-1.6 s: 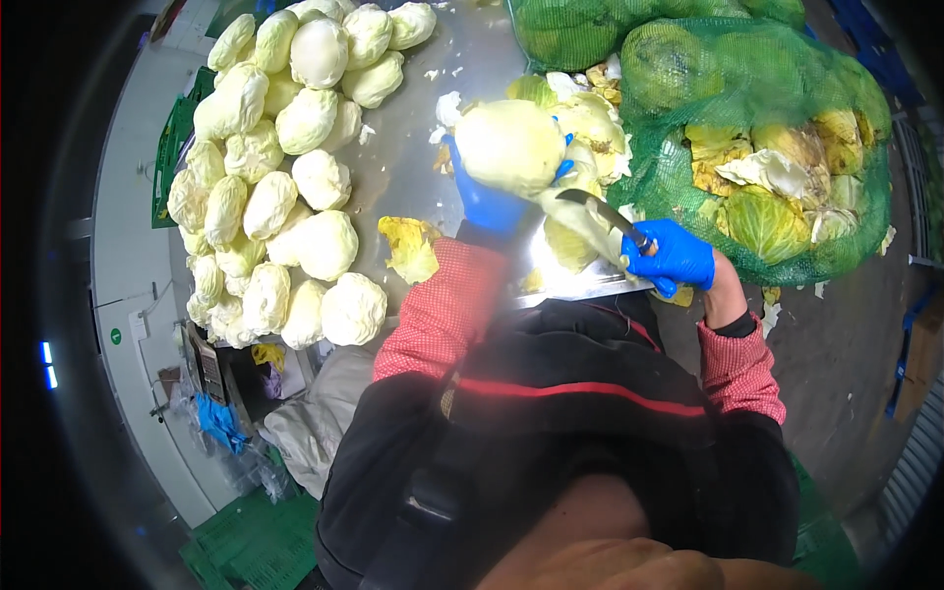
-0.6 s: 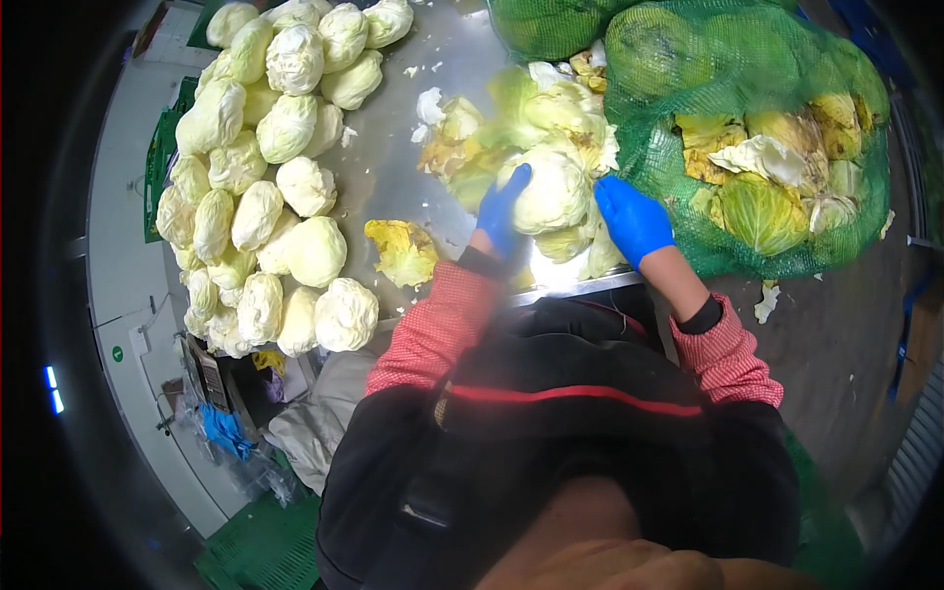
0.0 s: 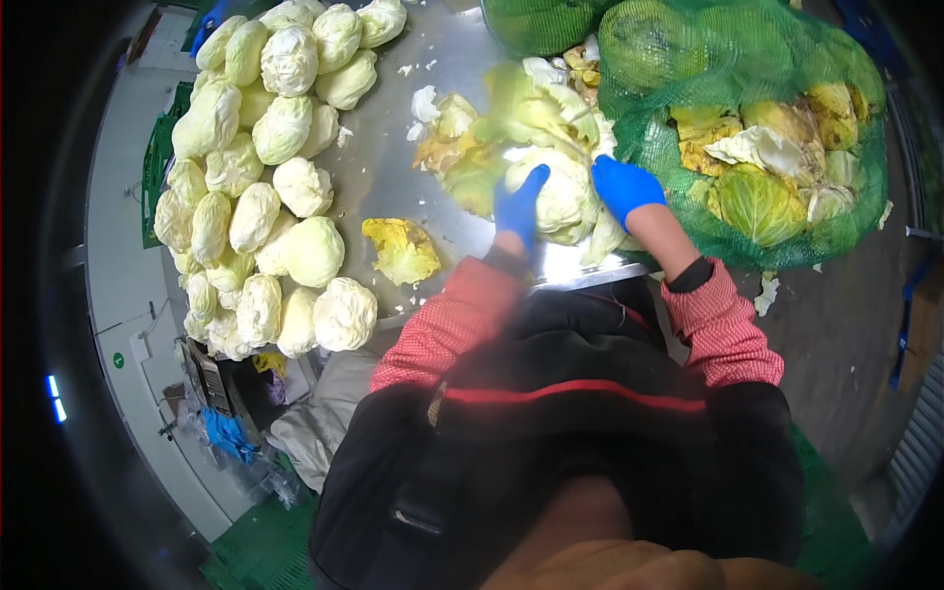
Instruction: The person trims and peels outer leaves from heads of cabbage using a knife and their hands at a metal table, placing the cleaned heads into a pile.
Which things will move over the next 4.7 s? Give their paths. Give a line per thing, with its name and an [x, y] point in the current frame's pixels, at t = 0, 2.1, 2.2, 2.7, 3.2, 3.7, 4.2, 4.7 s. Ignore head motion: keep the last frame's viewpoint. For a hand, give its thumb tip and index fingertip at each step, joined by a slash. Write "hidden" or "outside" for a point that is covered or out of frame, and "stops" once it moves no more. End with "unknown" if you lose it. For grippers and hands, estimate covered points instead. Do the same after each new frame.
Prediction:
pale cabbage head: [552, 193] [530, 168] [527, 175] [507, 176] [337, 244] [292, 293] stops
yellow-green cabbage head: [758, 204] [758, 204] [758, 204] [758, 204] [758, 204] [758, 204] [746, 204] [740, 185]
kitchen knife: hidden [575, 105] [574, 112] [545, 137] [519, 160] [535, 149] hidden hidden
left hand: [541, 170]/[541, 162] [451, 132]/[510, 118] [464, 146]/[504, 128] [514, 199]/[484, 142] [329, 240]/[330, 230] [313, 205]/[278, 193] [731, 177]/[717, 167] [726, 132]/[735, 143]
right hand: [595, 173]/[602, 175] [559, 143]/[563, 121] [559, 143]/[564, 131] [560, 159]/[562, 190] [530, 188]/[521, 205] [548, 198]/[539, 202] [771, 209]/[779, 224] [729, 230]/[769, 205]

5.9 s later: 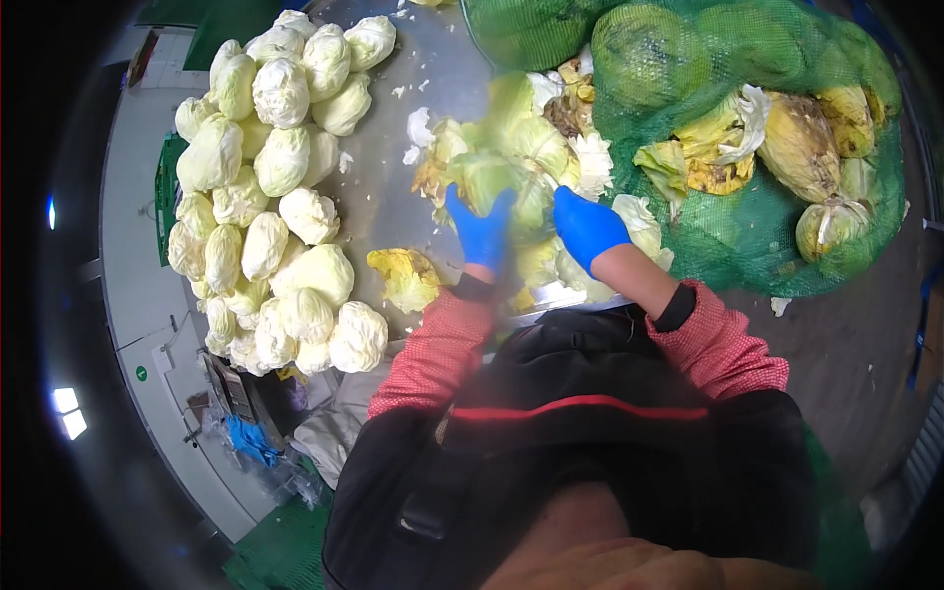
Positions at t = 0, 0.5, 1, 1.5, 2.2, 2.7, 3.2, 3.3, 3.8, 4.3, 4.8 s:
yellow-green cabbage head: [504, 192] [518, 187] [510, 201] [473, 212] [497, 216] [504, 217] [510, 211] [516, 211] [526, 216] [546, 239] [549, 224]
kitchen knife: hidden hidden [559, 160] [549, 140] [549, 196] [567, 167] [543, 183] [545, 205] [567, 205] [575, 173] [577, 169]
left hand: [507, 190]/[454, 183] [523, 187]/[466, 163] [479, 200]/[458, 190] [420, 229]/[441, 198] [468, 207]/[486, 185] [460, 212]/[476, 179] [504, 209]/[471, 173] [509, 207]/[478, 169] [522, 217]/[481, 161] [553, 249]/[511, 168] [546, 222]/[513, 174]
right hand: [562, 214]/[563, 208] [581, 194]/[584, 186] [581, 189]/[583, 189] [565, 182]/[572, 179] [556, 226]/[568, 200] [540, 193]/[555, 155] [568, 218]/[575, 204] [581, 224]/[586, 213] [581, 242]/[605, 223] [560, 190]/[557, 148] [588, 173]/[605, 142]

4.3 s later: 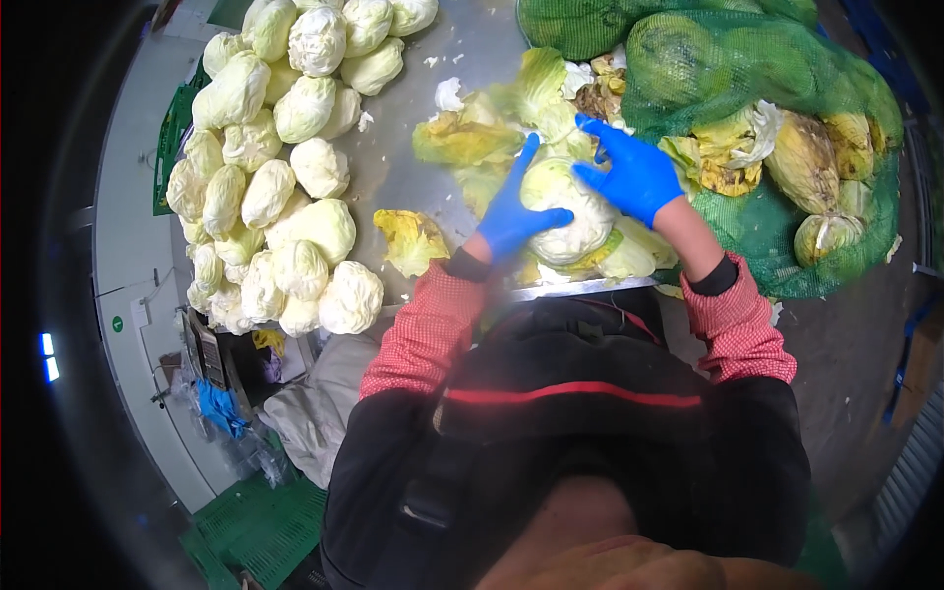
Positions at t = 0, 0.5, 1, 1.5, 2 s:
yellow-green cabbage head: [565, 211] [567, 199] [578, 196] [561, 191] [545, 155]
left hand: [572, 220]/[537, 141] [566, 195]/[536, 149] [586, 190]/[542, 147] [539, 182]/[549, 160] [522, 160]/[510, 130]
right hand: [584, 165]/[585, 127] [609, 157]/[627, 133] [610, 189]/[617, 177] [628, 175]/[635, 168] [599, 200]/[607, 149]

